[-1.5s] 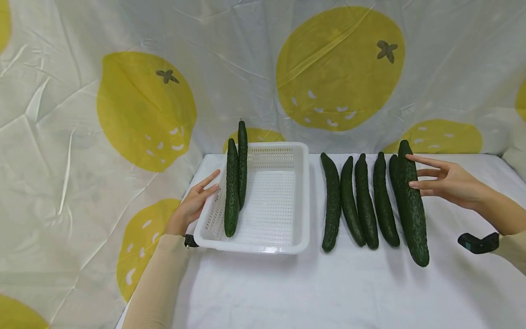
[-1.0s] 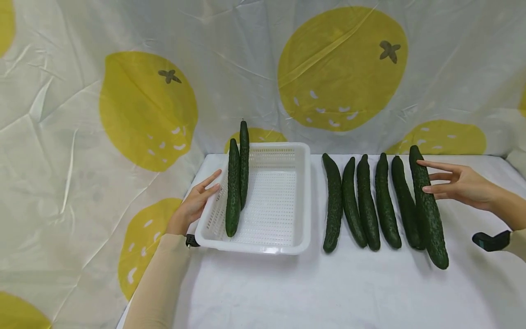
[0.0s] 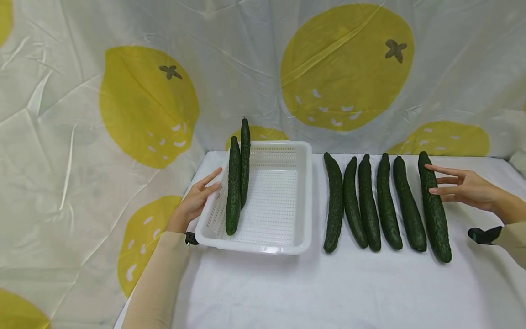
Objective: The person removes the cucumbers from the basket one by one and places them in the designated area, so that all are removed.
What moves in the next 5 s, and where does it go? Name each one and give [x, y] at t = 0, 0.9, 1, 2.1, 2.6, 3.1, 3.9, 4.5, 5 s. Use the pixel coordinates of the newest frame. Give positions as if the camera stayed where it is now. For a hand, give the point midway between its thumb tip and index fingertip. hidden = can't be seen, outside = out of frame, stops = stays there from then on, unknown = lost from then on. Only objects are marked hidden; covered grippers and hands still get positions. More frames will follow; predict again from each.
right hand: [427, 177] [419, 176] [418, 177] [427, 172] [401, 151] [370, 142] [298, 148] [253, 157] [232, 167]

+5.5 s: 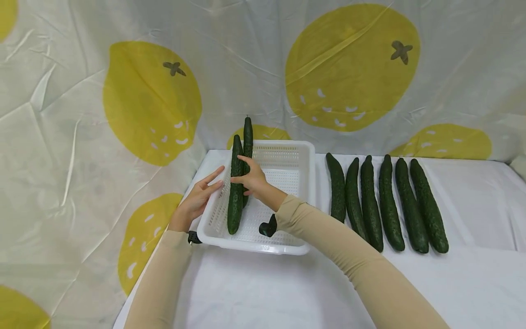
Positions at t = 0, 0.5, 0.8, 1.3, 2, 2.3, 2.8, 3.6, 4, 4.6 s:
dark green cucumber with a pale tip: [236, 185] [236, 185] [236, 184] [236, 185] [240, 184] [240, 184] [241, 188] [250, 182] [263, 176] [290, 169]
right hand: [228, 167] [226, 173] [224, 172] [224, 173] [229, 172] [228, 174] [228, 177] [240, 164] [255, 159] [285, 151]

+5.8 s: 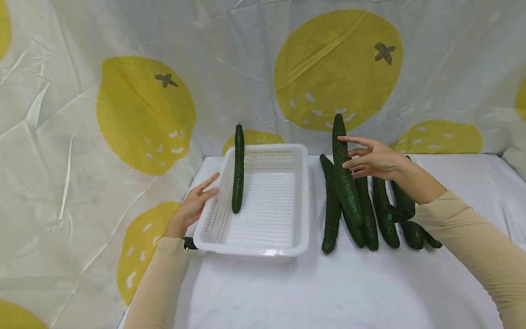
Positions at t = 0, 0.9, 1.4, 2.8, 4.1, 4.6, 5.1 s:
dark green cucumber with a pale tip: [344, 170] [392, 175] [418, 180] [449, 195] [441, 199] stops
right hand: [337, 150] [386, 155] [415, 159] [439, 178] [426, 182] [435, 178] [416, 158]

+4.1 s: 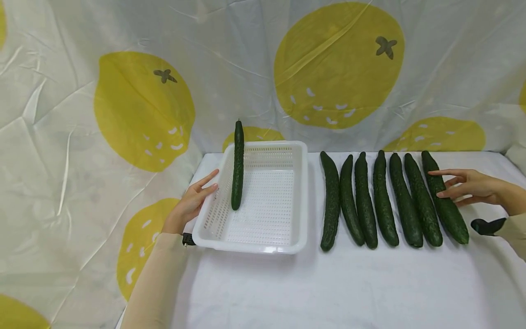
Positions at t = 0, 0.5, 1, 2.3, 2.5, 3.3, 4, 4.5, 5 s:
dark green cucumber with a pale tip: [442, 197] [430, 192] stops
right hand: [427, 180] [436, 176] [417, 156] [291, 138] [277, 137] [237, 149] [228, 155] stops

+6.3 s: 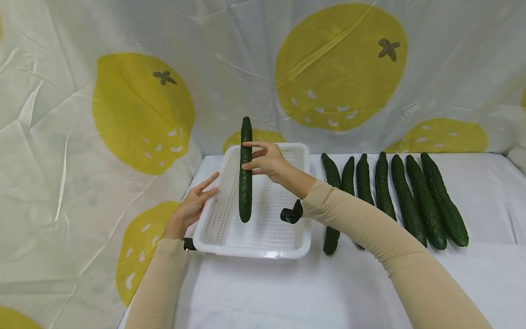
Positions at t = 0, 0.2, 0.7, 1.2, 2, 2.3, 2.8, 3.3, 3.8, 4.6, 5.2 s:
straight dark green cucumber: [246, 169] [252, 169] [271, 171] [299, 172] [347, 176] [364, 181] [385, 185] [413, 187] [435, 189] [465, 191] [471, 198]
right hand: [236, 155] [242, 154] [265, 153] [293, 152] [343, 156] [359, 158] [381, 163] [411, 165] [434, 168] [462, 170] [461, 177]

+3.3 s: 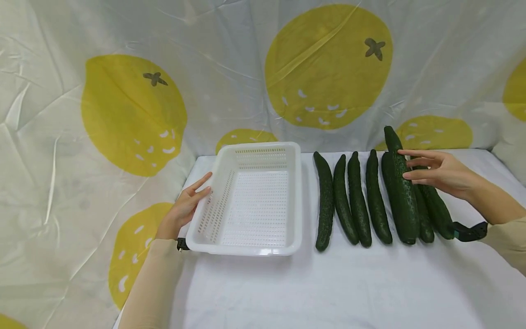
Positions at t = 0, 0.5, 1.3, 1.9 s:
straight dark green cucumber: [400, 183] [422, 185] [451, 186] [457, 192]
right hand: [398, 162] [420, 164] [447, 166] [447, 172]

